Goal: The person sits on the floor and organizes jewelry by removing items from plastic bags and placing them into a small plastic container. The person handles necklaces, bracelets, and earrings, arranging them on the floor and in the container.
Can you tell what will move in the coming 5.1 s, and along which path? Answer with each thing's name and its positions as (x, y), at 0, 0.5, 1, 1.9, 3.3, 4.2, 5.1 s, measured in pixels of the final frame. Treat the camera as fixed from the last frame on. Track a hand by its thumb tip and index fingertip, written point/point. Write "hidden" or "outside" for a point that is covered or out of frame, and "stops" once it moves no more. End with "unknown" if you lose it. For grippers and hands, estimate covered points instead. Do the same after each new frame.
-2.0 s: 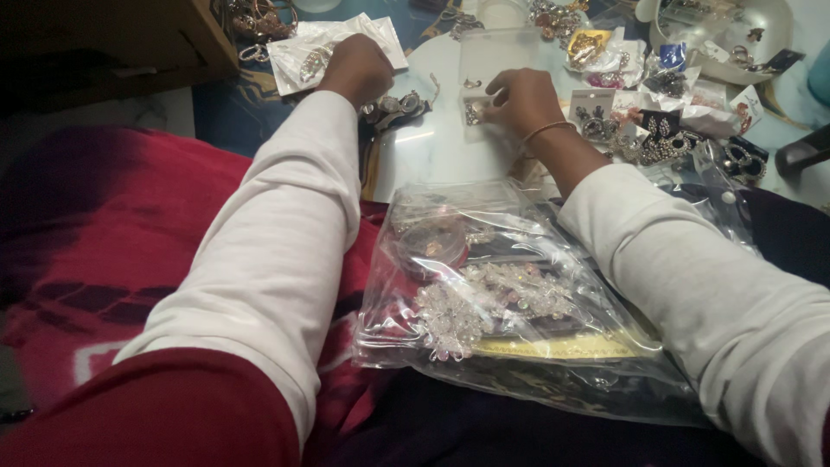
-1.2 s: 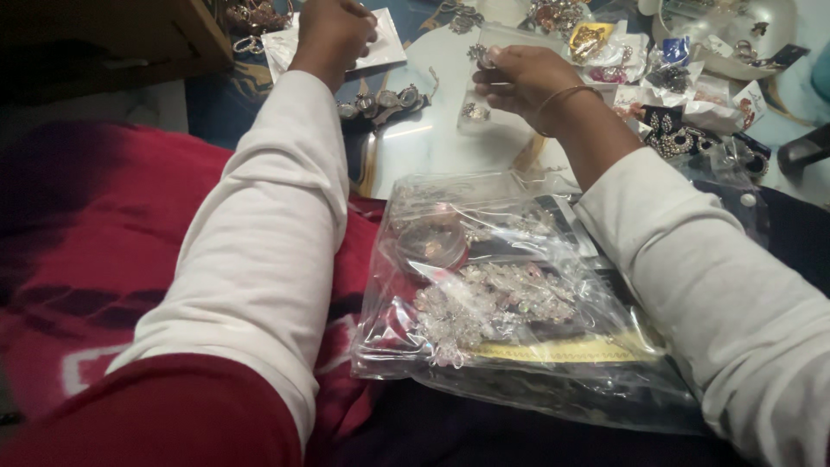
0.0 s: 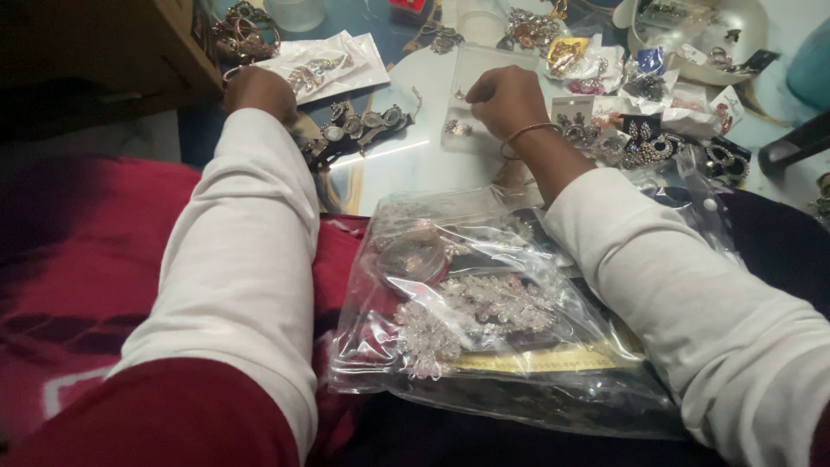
small silver earring: (460, 96) (460, 96) (460, 96) (467, 99) (462, 113) hidden hidden
left hand: (290, 112)/(284, 114) (307, 142)/(296, 146) (308, 128)/(292, 131) (368, 94)/(369, 102) (420, 106)/(424, 105) (398, 103)/(391, 96) (362, 97)/(362, 87)
right hand: (475, 105)/(472, 98) (488, 113)/(481, 107) (480, 131)/(476, 118) (476, 108)/(474, 94) (468, 107)/(472, 104) (469, 111)/(476, 106) (473, 139)/(476, 120)

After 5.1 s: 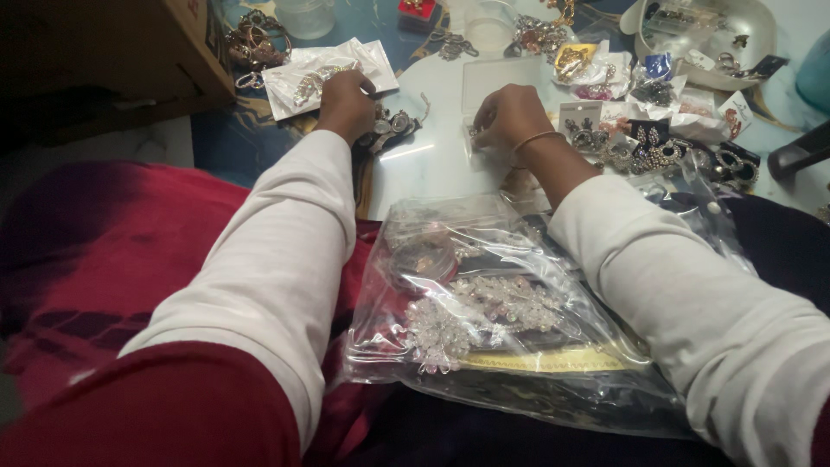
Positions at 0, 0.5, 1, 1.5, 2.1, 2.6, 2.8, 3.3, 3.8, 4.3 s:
small frosted plastic box: (501, 104) (501, 104) (501, 104) (501, 104) (501, 104) (501, 104) (501, 104) (501, 104) (501, 104) (496, 130)
small silver earring: (476, 137) (476, 137) (479, 149) (474, 150) (455, 84) (453, 106) (416, 102) hidden hidden hidden
left hand: (369, 103)/(369, 93) (382, 100)/(380, 87) (382, 81)/(382, 79) (388, 78)/(385, 78) (437, 87)/(440, 92) (447, 101)/(447, 97) (414, 84)/(414, 79) (362, 98)/(357, 88) (339, 88)/(339, 81) (464, 106)/(428, 98)
right hand: (478, 143)/(481, 125) (483, 137)/(482, 127) (494, 145)/(498, 128) (485, 153)/(491, 138) (474, 83)/(472, 73) (462, 96)/(462, 85) (461, 91)/(466, 85) (501, 67)/(504, 57) (503, 98)/(531, 65) (516, 115)/(509, 101)

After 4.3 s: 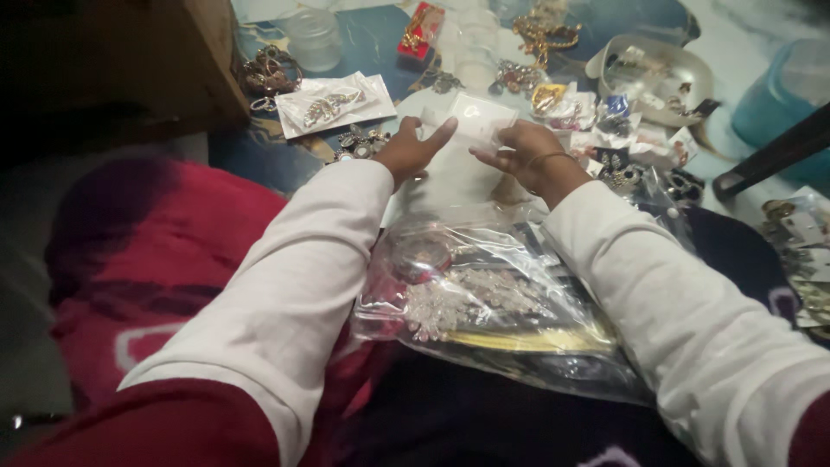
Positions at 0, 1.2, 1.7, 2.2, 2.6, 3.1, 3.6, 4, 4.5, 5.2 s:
small frosted plastic box: (469, 130) (495, 383) (511, 334) (431, 201) (469, 182) (330, 122) (269, 135) (231, 143) (219, 176) (219, 176)
large clear plastic bag of jewelry: (493, 296) (493, 296) (493, 296) (493, 296) (493, 296) (493, 296) (493, 296) (493, 296) (511, 297) (546, 256)
left hand: (451, 127)/(419, 120) (474, 178)/(458, 147) (471, 172)/(462, 148) (397, 146)/(382, 144) (426, 144)/(408, 139) (330, 126)/(293, 103) (287, 126)/(255, 127) (322, 142)/(289, 152) (444, 224)/(405, 219) (420, 166)/(415, 117)
right hand: (496, 136)/(490, 124) (530, 186)/(529, 154) (534, 183)/(531, 155) (536, 177)/(520, 173) (539, 165)/(520, 172) (539, 168)/(521, 170) (540, 174)/(523, 175) (540, 176)/(522, 176) (603, 198)/(591, 185) (670, 257)/(678, 253)

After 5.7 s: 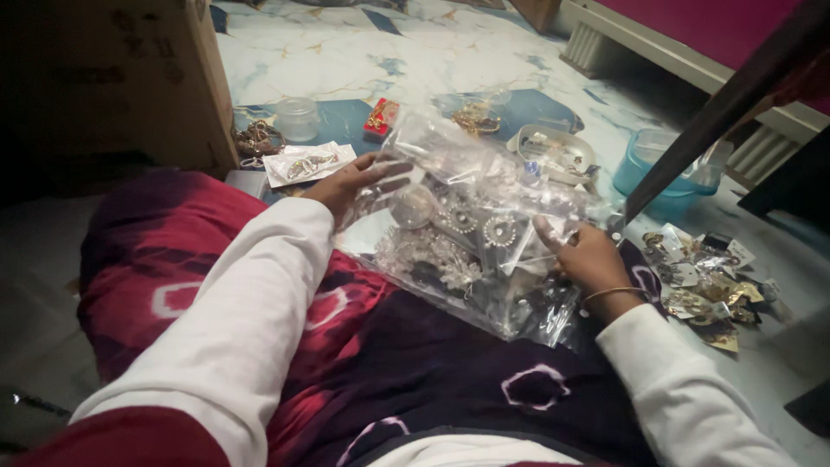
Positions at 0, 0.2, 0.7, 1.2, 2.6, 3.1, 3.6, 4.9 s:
large clear plastic bag of jewelry: (473, 227) (467, 220) (460, 233) (464, 245) (471, 275) (471, 260) (458, 266) (458, 266)
clear hinged plastic box with chains: (434, 145) (440, 135) (434, 154) (446, 176) (491, 245) (486, 139) (408, 175) (415, 203)
left hand: (383, 166)/(399, 154) (380, 158)/(398, 149) (375, 154)/(389, 148) (391, 180)/(398, 168) (426, 203)/(418, 193) (458, 253)/(456, 215) (381, 163)/(398, 170) (392, 180)/(398, 187)
right hand: (537, 225)/(555, 244) (555, 215)/(576, 233) (493, 202)/(470, 190) (486, 184)/(456, 191) (522, 230)/(518, 233) (529, 125)/(509, 131) (420, 193)/(427, 187) (440, 186)/(441, 192)

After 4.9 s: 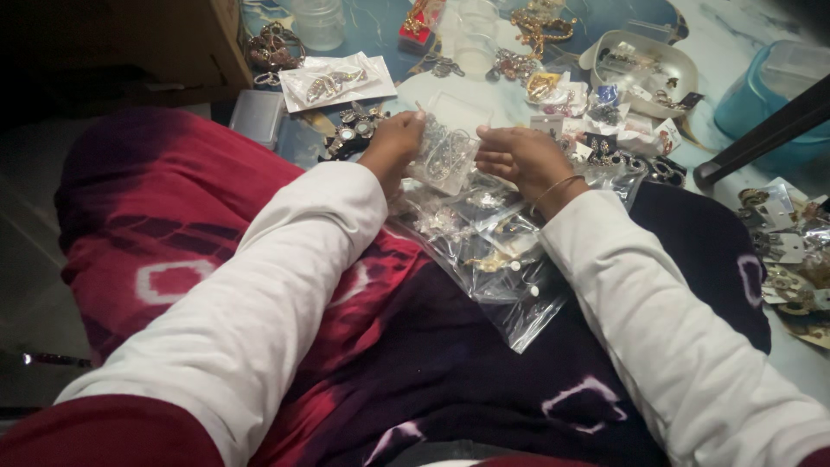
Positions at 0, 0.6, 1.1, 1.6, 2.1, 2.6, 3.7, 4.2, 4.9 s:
clear hinged plastic box with chains: (449, 145) (449, 147) (451, 149) (451, 149) (460, 129) (472, 119) (460, 108) (451, 127) (499, 104)
tangled silver chain: hidden hidden hidden hidden hidden hidden hidden (457, 137) (495, 114)
left hand: (421, 115)/(429, 123) (423, 118)/(429, 137) (423, 118)/(430, 136) (429, 118)/(435, 132) (463, 123)/(437, 100) (472, 158)/(436, 91) (427, 75)/(421, 92) (397, 97)/(421, 109) (421, 135)/(422, 112)
right hand: (483, 130)/(483, 136) (484, 134)/(481, 141) (483, 135)/(482, 142) (482, 141)/(490, 143) (510, 118)/(509, 117) (519, 117)/(519, 111) (515, 100)/(503, 104) (497, 138)/(498, 115) (529, 135)/(539, 105)

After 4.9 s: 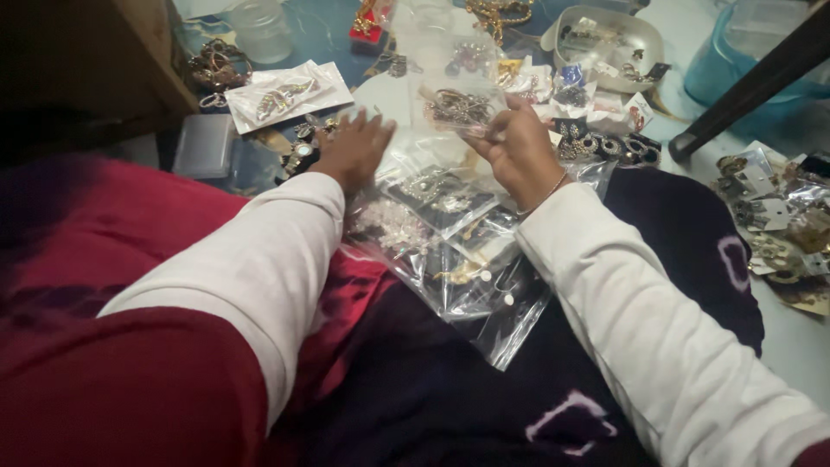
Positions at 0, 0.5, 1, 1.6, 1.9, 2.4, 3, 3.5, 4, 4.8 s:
large clear plastic bag of jewelry: (460, 244) (460, 244) (460, 244) (460, 244) (443, 250) stops
clear hinged plastic box with chains: (456, 97) (453, 94) (439, 99) (374, 108) (357, 105) (379, 95) stops
bunch of metal wristwatches: (305, 148) (282, 141) (274, 141) (261, 141) stops
tangled silver chain: (456, 108) (454, 105) (441, 108) (382, 115) (367, 110) (391, 101) (399, 101) (388, 84) (387, 80) (408, 72)
left hand: (383, 139)/(382, 114) (354, 144)/(342, 122) (367, 72)/(369, 95) (342, 94)/(352, 106) (335, 88)/(345, 100) (373, 101)/(364, 84) (386, 116)/(395, 108) (374, 65)/(380, 50) (382, 56)/(385, 53) (381, 66)/(382, 69)
right hand: (493, 125)/(501, 92) (489, 124)/(496, 88) (480, 123)/(482, 92) (454, 139)/(462, 113) (444, 193)/(438, 173) (452, 204)/(454, 198) (412, 169)/(444, 182) (422, 151)/(437, 152) (421, 159)/(432, 114) (442, 123)/(442, 118)

